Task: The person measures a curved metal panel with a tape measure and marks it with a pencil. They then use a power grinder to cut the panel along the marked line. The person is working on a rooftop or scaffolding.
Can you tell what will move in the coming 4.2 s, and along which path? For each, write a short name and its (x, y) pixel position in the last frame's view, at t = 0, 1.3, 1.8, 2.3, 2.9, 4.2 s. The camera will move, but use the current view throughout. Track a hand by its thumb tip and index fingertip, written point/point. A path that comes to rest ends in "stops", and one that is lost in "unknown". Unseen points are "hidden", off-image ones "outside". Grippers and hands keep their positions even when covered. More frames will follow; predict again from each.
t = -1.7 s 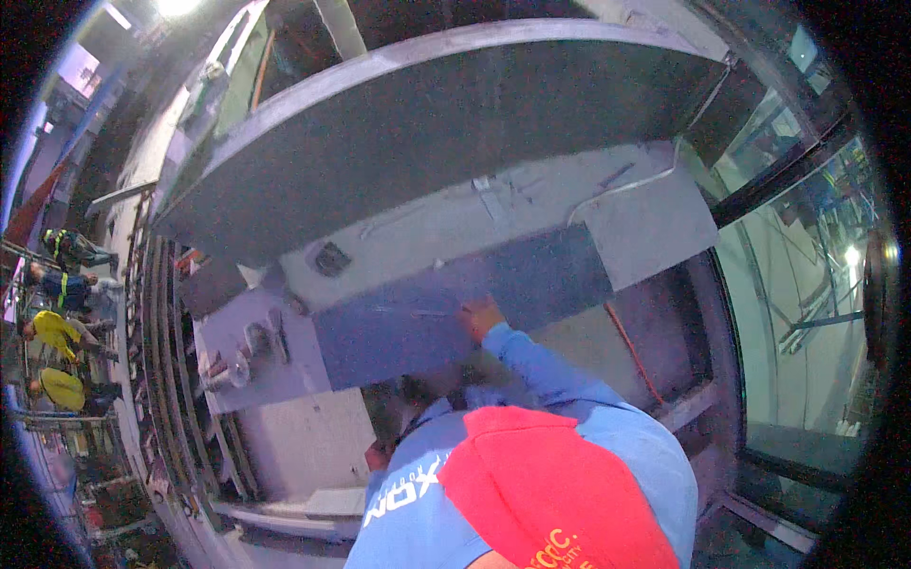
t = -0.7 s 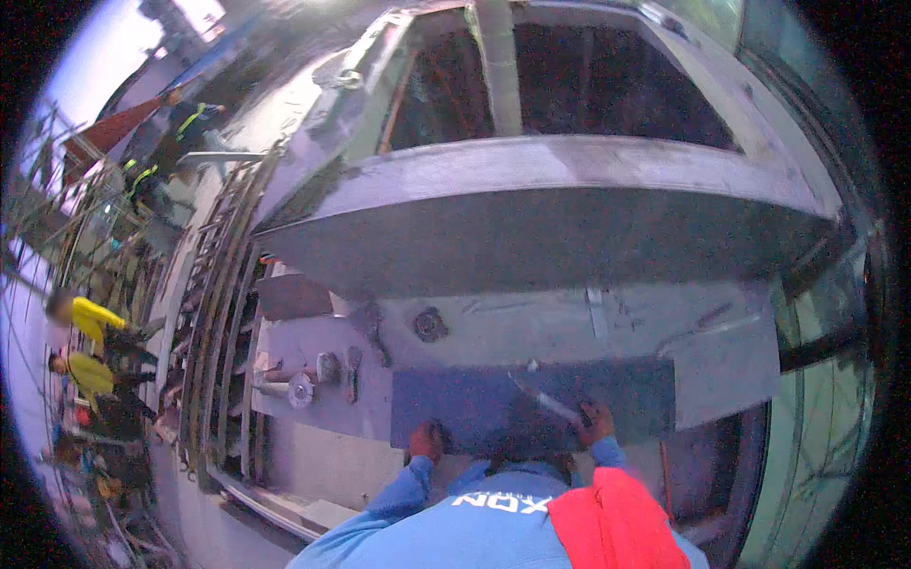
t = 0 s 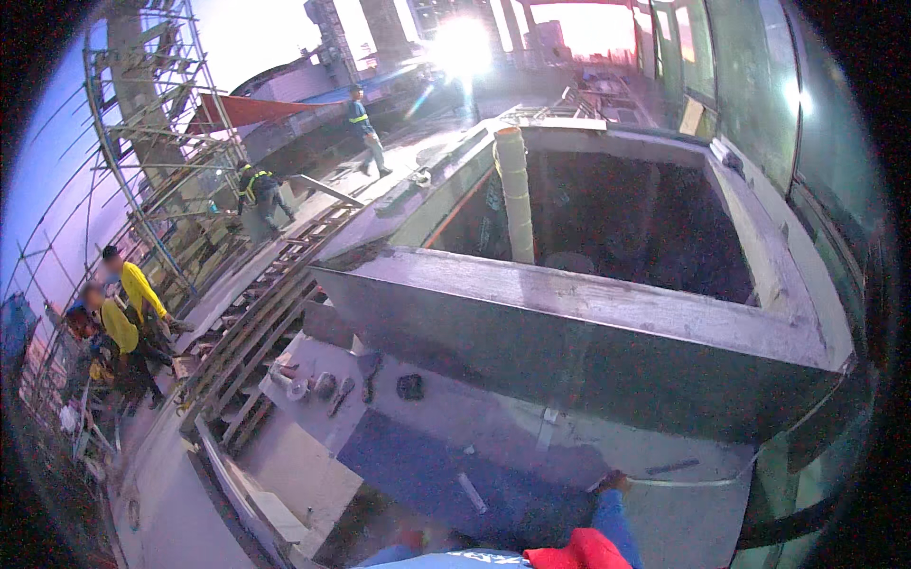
white masking tape strip: (686, 482) (748, 433) (722, 494) (708, 508) (730, 479) (708, 481)
left hand: (430, 521)/(425, 515) (430, 520)/(423, 518) (431, 521)/(428, 519) (466, 509)/(463, 505) (493, 521)/(486, 523) outside
right hand: (600, 468)/(606, 469) (792, 408)/(793, 405) (715, 522)/(714, 525) (687, 537)/(698, 532) (828, 376)/(830, 381) (681, 497)/(684, 483)

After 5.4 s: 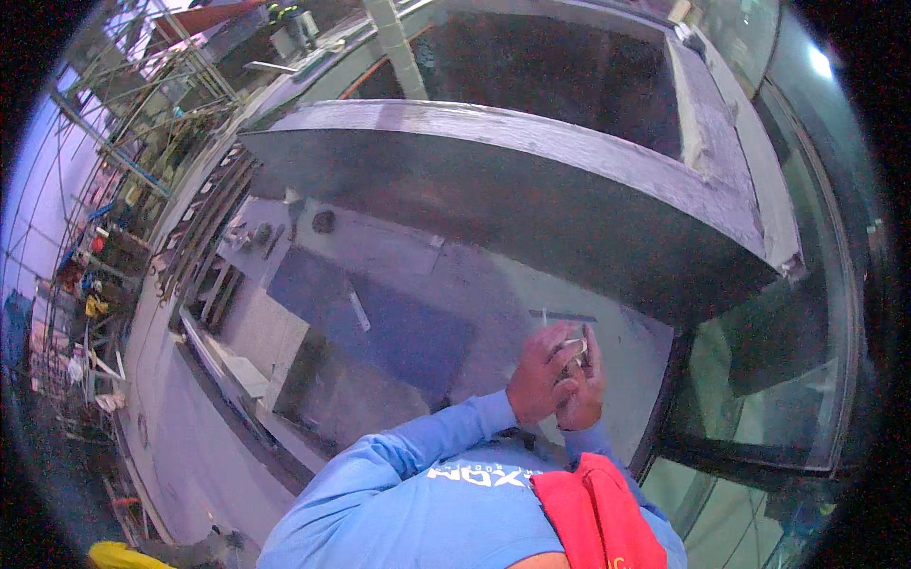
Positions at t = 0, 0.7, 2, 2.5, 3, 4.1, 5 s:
white masking tape strip: (572, 351) (492, 340) (477, 337) (465, 375) (588, 212) hidden hidden
left hand: (574, 374)/(580, 347) (489, 326)/(516, 320) (464, 306)/(504, 306) (468, 299)/(505, 301) (517, 386)/(529, 389) (342, 414)/(340, 412) (290, 407)/(292, 410)
right hand: (575, 359)/(577, 334) (505, 350)/(506, 329) (477, 333)/(477, 309) (459, 399)/(469, 371) (600, 222)/(609, 211) (335, 364)/(340, 347) unknown

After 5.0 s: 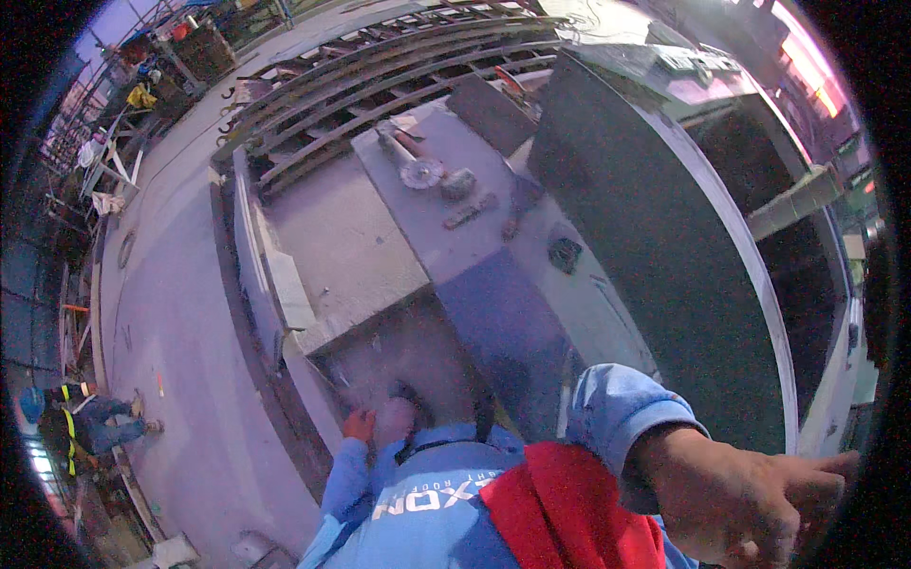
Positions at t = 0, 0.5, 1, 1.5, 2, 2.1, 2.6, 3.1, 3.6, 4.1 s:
left hand: (372, 415)/(367, 413) (307, 406)/(306, 409) (275, 317)/(278, 317) (249, 200)/(250, 202) (308, 127)/(306, 132) (319, 108)/(317, 111) (448, 65)/(450, 67) (454, 61)/(450, 64) (546, 44)/(543, 45) (591, 34)/(589, 35)

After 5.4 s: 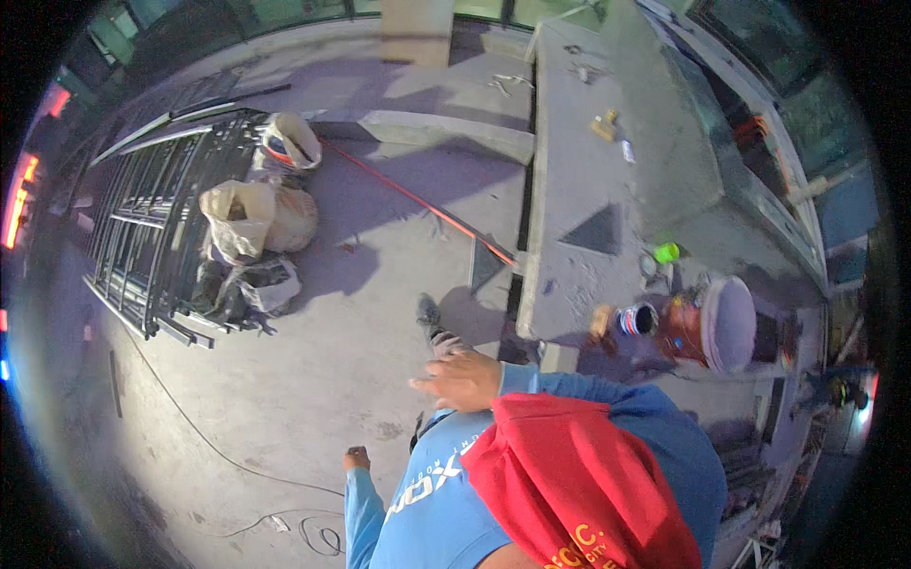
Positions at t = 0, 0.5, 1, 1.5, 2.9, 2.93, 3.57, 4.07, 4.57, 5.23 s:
yellow-handled paintbrush: (605, 127) (605, 127) (605, 127) (605, 127) (591, 120) (590, 118) (543, 164) (473, 189) (393, 206) (314, 307)
gray pointed trowel: (576, 51) (576, 51) (576, 51) (576, 51) (576, 51) (576, 51) (576, 51) (557, 35) (535, 62) (529, 244)
left hand: (363, 445)/(360, 445) (346, 283)/(345, 283) (345, 212)/(346, 215) (351, 119)/(350, 125) (452, 81)/(445, 86) (464, 77)/(458, 83) (569, 55)/(567, 60) (537, 35)/(535, 39) (510, 61)/(506, 63) (498, 219)/(485, 218)
right hand: (441, 407)/(414, 382) (378, 181)/(364, 157) (396, 77)/(396, 66) (420, 46)/(422, 38) (585, 125)/(591, 132) (584, 123)/(589, 130) (531, 166)/(534, 179) (492, 205)/(484, 208) (400, 226)/(402, 225) (318, 311)/(320, 319)

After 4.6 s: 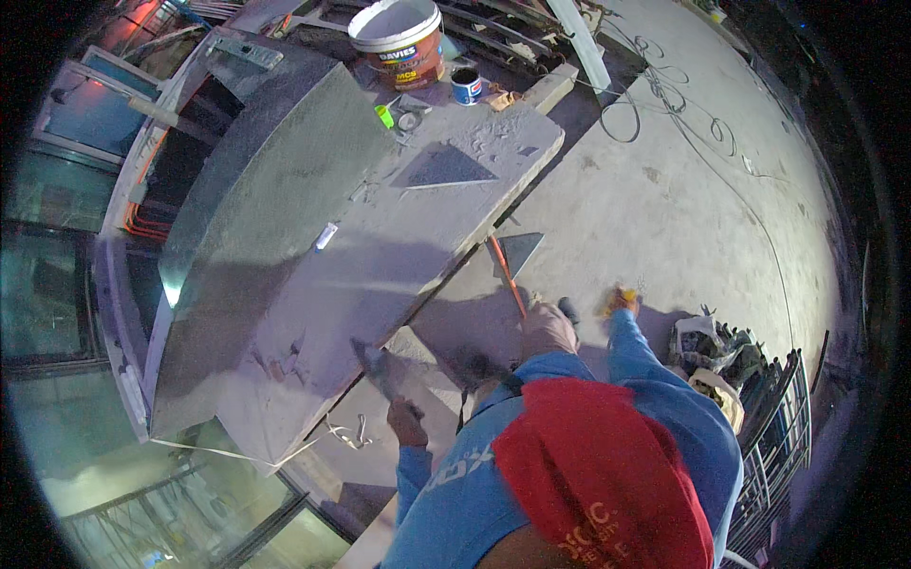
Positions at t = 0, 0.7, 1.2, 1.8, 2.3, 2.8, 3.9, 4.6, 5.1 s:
yellow-handled paintbrush: (615, 300) (707, 241) hidden hidden outside outside outside (230, 39) (220, 52)
gray pointed trowel: (379, 370) (603, 120) (567, 22) outside outside outside (237, 7) (222, 17) (257, 35)
left hand: (399, 399)/(404, 401) (594, 173)/(600, 184) (582, 60)/(580, 70) outside outside outside (248, 10)/(252, 10) (238, 19)/(240, 22) (277, 37)/(281, 40)
right hand: (612, 283)/(606, 287) (702, 242)/(697, 242) (665, 160)/(669, 159) (576, 44)/(578, 45) outside outside outside (232, 36)/(229, 41) (221, 46)/(220, 48)

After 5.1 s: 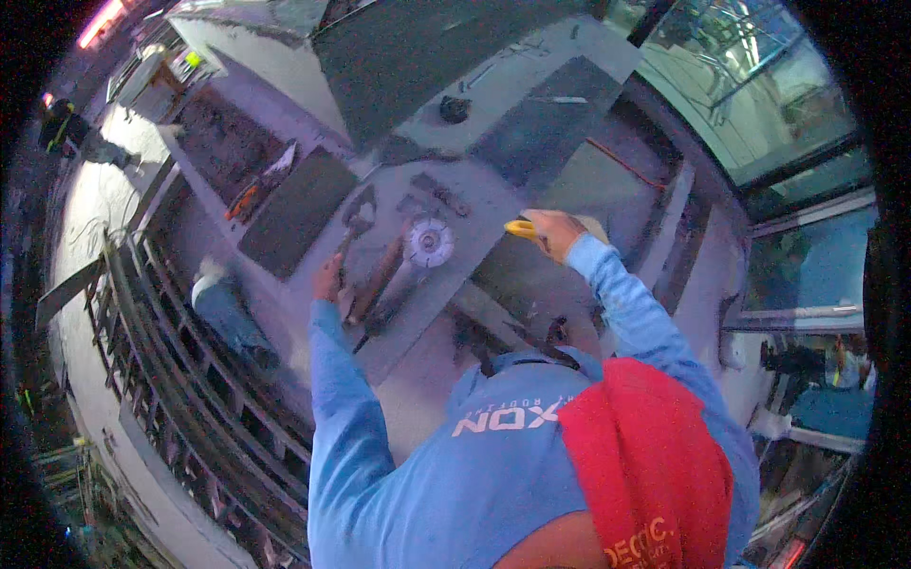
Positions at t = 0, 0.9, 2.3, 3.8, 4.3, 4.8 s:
yellow-handled paintbrush: (538, 229) (495, 73) stops
metal L-shaped square: hidden hidden hidden (589, 309) (538, 168) (523, 186)
dark pencil: hidden hidden hidden (553, 117) (550, 113) (514, 117)
left hand: (339, 258)/(336, 254) (385, 293)/(372, 300) (363, 185)/(338, 198) (556, 328)/(536, 321) (539, 175)/(536, 190) (527, 191)/(527, 198)
right hand: (531, 235)/(521, 215) (473, 113)/(453, 89) (590, 128)/(576, 124) (563, 121)/(547, 117) (553, 121)/(544, 127) (520, 127)/(505, 117)

